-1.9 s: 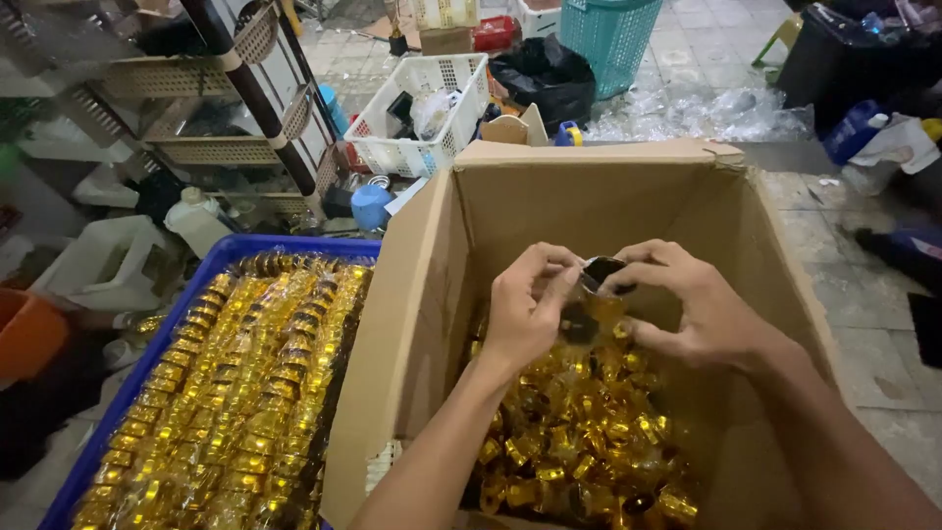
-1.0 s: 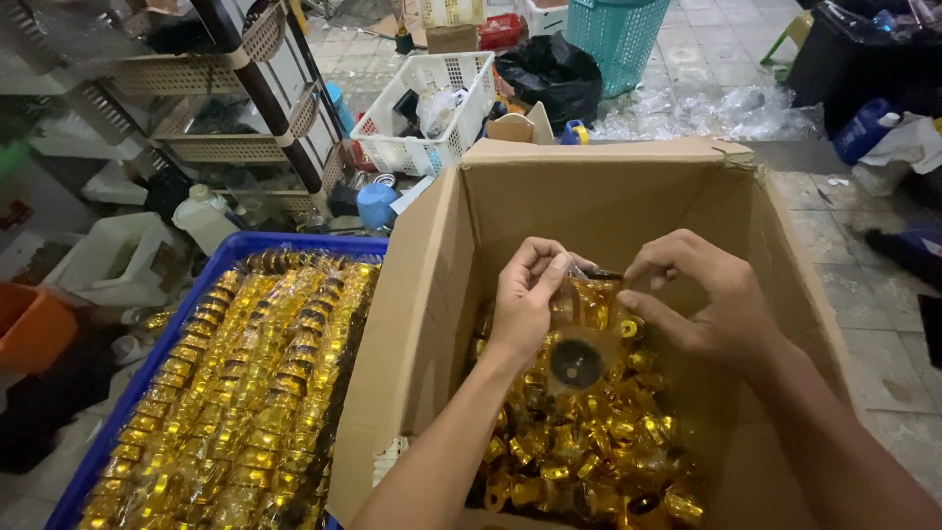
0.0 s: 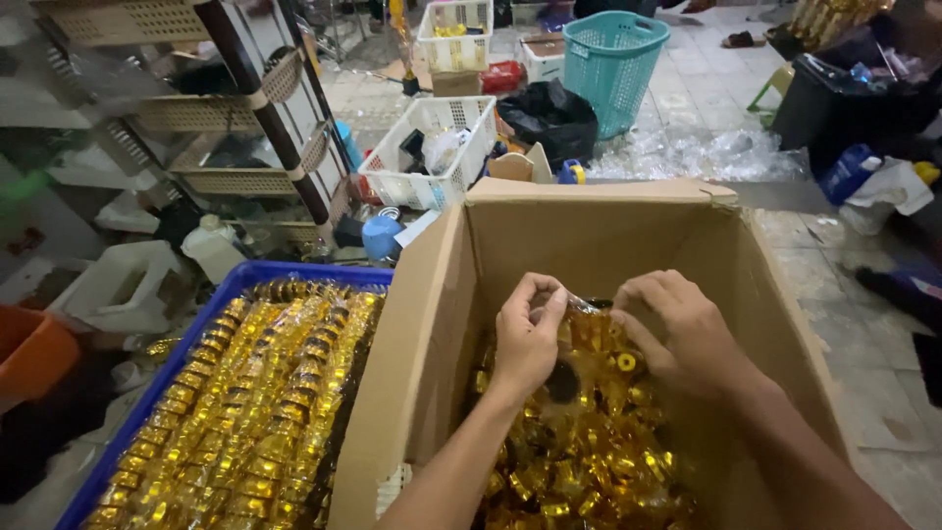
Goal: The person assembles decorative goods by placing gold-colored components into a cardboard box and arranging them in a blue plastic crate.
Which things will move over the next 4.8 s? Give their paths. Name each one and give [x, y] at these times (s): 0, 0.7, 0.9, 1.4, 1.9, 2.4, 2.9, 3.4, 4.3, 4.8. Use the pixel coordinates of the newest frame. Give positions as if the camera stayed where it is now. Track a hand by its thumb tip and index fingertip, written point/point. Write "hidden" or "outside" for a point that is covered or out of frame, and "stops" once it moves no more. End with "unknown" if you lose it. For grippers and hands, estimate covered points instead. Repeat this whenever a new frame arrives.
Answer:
clear plastic sleeve of caps: [577, 350] [590, 351] [597, 354] [607, 376] [596, 368] [598, 355] [624, 325] [627, 315] [621, 319] [621, 333]
black round cap: [598, 306] [594, 313] [603, 312] [603, 323] [597, 320] [598, 358] [625, 336] [611, 316] [611, 328] [605, 343]
left hand: [556, 293]/[562, 298] [582, 307]/[584, 310] [592, 320]/[592, 319] [604, 350]/[600, 340] [596, 338]/[592, 345] [593, 326]/[589, 320] [591, 356]/[595, 307] [603, 373]/[606, 333] [624, 370]/[605, 315] [611, 385]/[603, 348]
right hand: [621, 322]/[623, 303] [606, 329]/[607, 322] [616, 335]/[615, 333] [619, 330]/[613, 328] [613, 351]/[612, 336] [612, 346]/[612, 331] [631, 306]/[636, 331] [638, 360]/[627, 343] [641, 306]/[626, 335] [635, 314]/[642, 300]

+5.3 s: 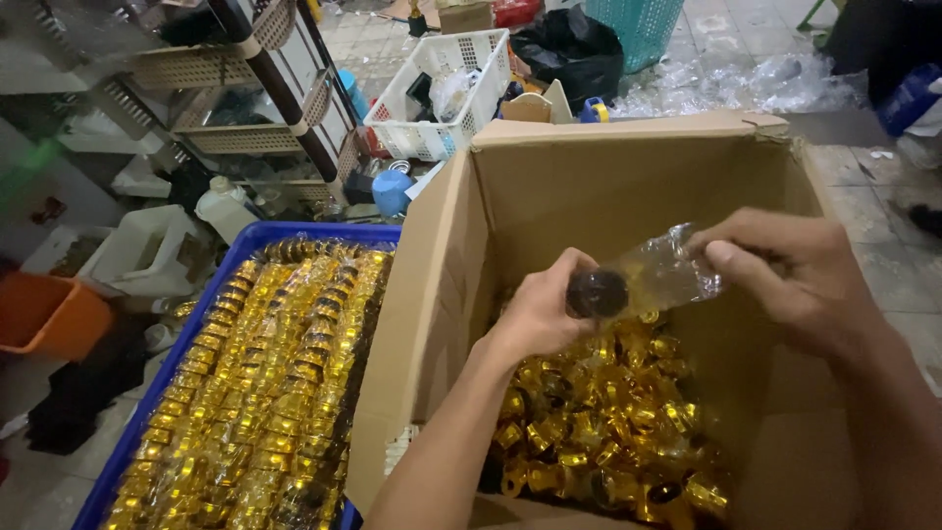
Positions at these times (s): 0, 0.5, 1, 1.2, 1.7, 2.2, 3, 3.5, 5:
clear plastic sleeve of caps: [640, 280] [631, 271] [640, 281] [639, 275] [623, 279] [621, 268] hidden hidden [583, 255]
black round cap: [602, 293] [590, 275] [595, 286] [594, 280] [587, 289] [584, 277] hidden hidden [546, 266]
left hand: [602, 330]/[595, 280] [584, 306]/[577, 265] [573, 318]/[577, 269] [569, 311]/[577, 269] [565, 322]/[588, 278] [575, 306]/[578, 260] unknown
right hand: [712, 250]/[690, 252] [686, 274]/[681, 264] [674, 318]/[680, 301] [670, 314]/[667, 258] [680, 304]/[667, 236] [678, 254]/[686, 267] [643, 275]/[657, 275] [582, 396]/[590, 401] [680, 248]/[693, 238]

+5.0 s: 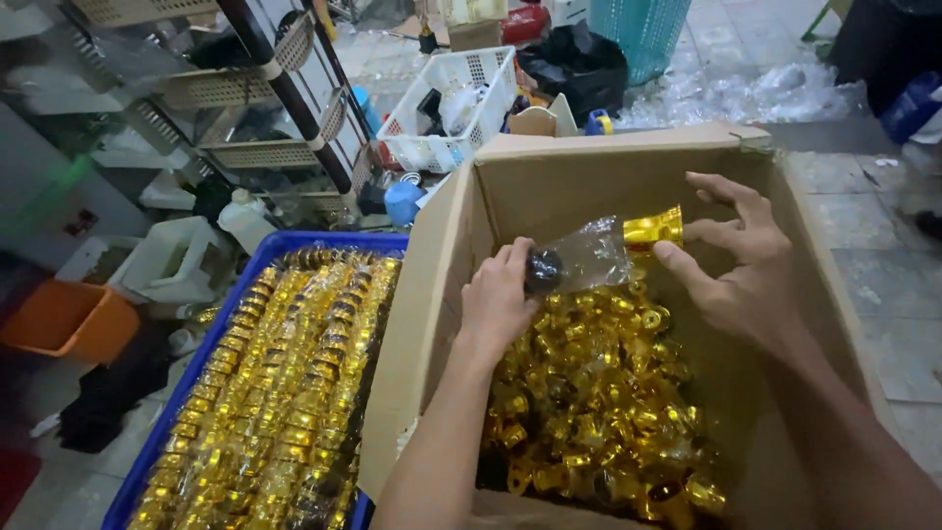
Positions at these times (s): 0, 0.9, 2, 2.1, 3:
clear plastic sleeve of caps: [577, 259] [597, 281] [597, 286] [595, 292] [608, 297]
black round cap: [543, 269] [579, 299] [586, 304] [583, 308] [593, 310]
gold plastic cap: [652, 230] [620, 256] [612, 263] [604, 277] [615, 294]
left hand: [532, 303]/[531, 248] [575, 336]/[582, 291] [596, 341]/[589, 298] [594, 343]/[589, 303] [604, 346]/[603, 306]
right hand: [661, 250]/[673, 241] [640, 290]/[618, 246] [619, 289]/[624, 276] [620, 292]/[613, 282] [623, 288]/[627, 273]

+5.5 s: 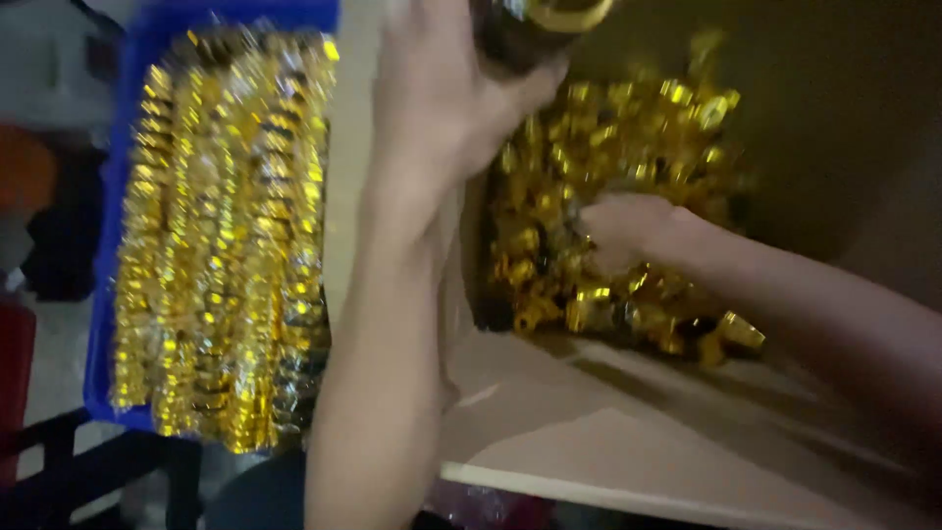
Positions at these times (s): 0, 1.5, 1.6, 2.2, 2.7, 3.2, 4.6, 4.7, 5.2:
clear plastic sleeve of caps: hidden [653, 98] [644, 109] [671, 101] [509, 76] [531, 96] [608, 72] [615, 77] [646, 85]
gold plastic cap: hidden [622, 128] [622, 129] [619, 122] hidden hidden [570, 99] [577, 101] [600, 107]
gold plastic cap: hidden [729, 63] [713, 77] [668, 107] [508, 58] hidden [605, 83] [617, 85] [631, 90]
gold plastic cap: hidden hidden hidden hidden hidden hidden outside outside [721, 44]
right hand: [596, 248]/[580, 240] [840, 88]/[727, 67] [833, 112]/[718, 65] [777, 127]/[776, 98] [590, 195]/[604, 189] [570, 313]/[526, 295] outside [794, 17]/[792, 34] [759, 99]/[702, 83]

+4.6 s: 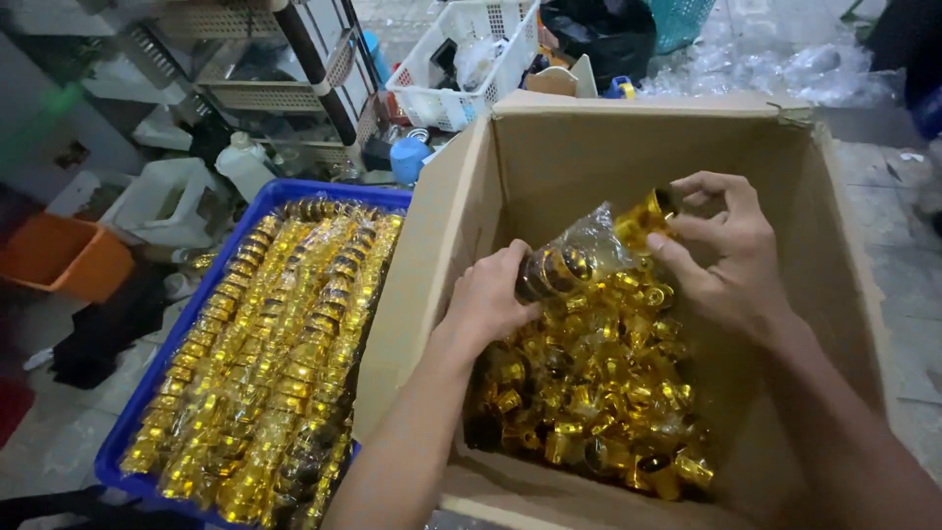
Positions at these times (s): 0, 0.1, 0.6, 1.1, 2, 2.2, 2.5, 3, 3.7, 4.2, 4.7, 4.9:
clear plastic sleeve of caps: [567, 261] [571, 264] [584, 269] [581, 272] [621, 267] [623, 269] [620, 281] [618, 286] [599, 265] [390, 309] [245, 339] [227, 384]
gold plastic cap: [545, 272] [549, 274] [562, 279] [564, 282] [615, 288] [616, 290] [616, 296] hidden hidden hidden hidden hidden
gold plastic cap: [565, 266] [572, 268] [579, 272] [579, 275] [620, 268] [621, 272] [621, 279] hidden hidden hidden hidden hidden
gold plastic cap: [646, 218] [646, 235] [613, 252] [600, 265] [626, 246] [628, 247] [630, 258] hidden hidden hidden hidden hidden
left hand: [540, 309]/[529, 270] [544, 311]/[535, 270] [559, 320]/[556, 275] [561, 322]/[557, 277] [619, 354]/[599, 242] [629, 344]/[605, 241] [614, 345]/[616, 243] [623, 335]/[615, 259] [616, 309]/[599, 247] [510, 291]/[509, 289] [195, 418]/[165, 400] [220, 428]/[192, 413]
right hand: [656, 238]/[658, 235] [649, 246]/[654, 253] [630, 278]/[610, 270] [616, 272]/[623, 258] [643, 252]/[647, 243] [643, 248]/[651, 243] [636, 256]/[633, 245] [619, 274]/[629, 268] [598, 294]/[584, 266] unknown

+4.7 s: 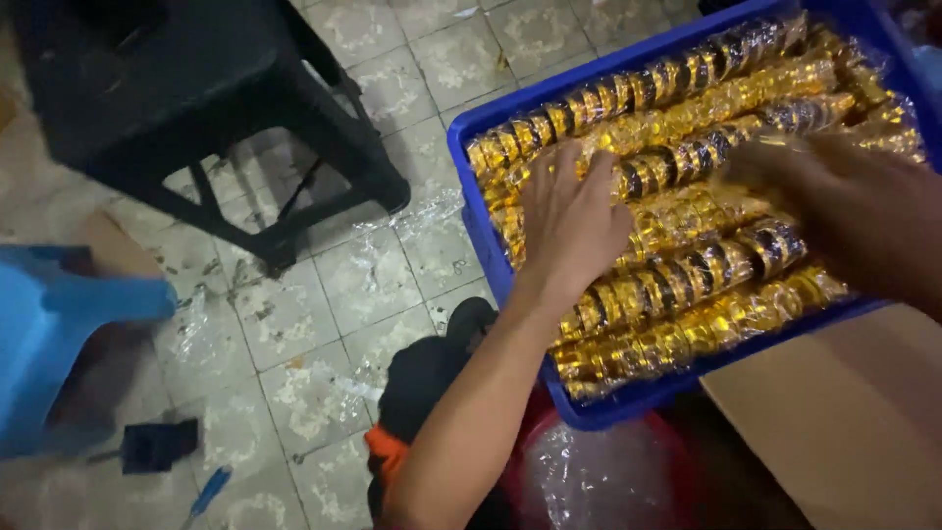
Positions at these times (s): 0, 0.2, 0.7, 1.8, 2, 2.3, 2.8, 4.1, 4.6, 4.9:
clear plastic sleeve of caps: [751, 184] [650, 191] [612, 209] hidden hidden hidden hidden hidden hidden hidden
left hand: [624, 207]/[610, 152] [600, 223]/[579, 172] [598, 227]/[571, 183] [900, 283]/[925, 209] outside outside outside/[846, 528] unknown
right hand: [780, 191]/[708, 144] [732, 192]/[629, 143] [682, 201]/[584, 171] unknown

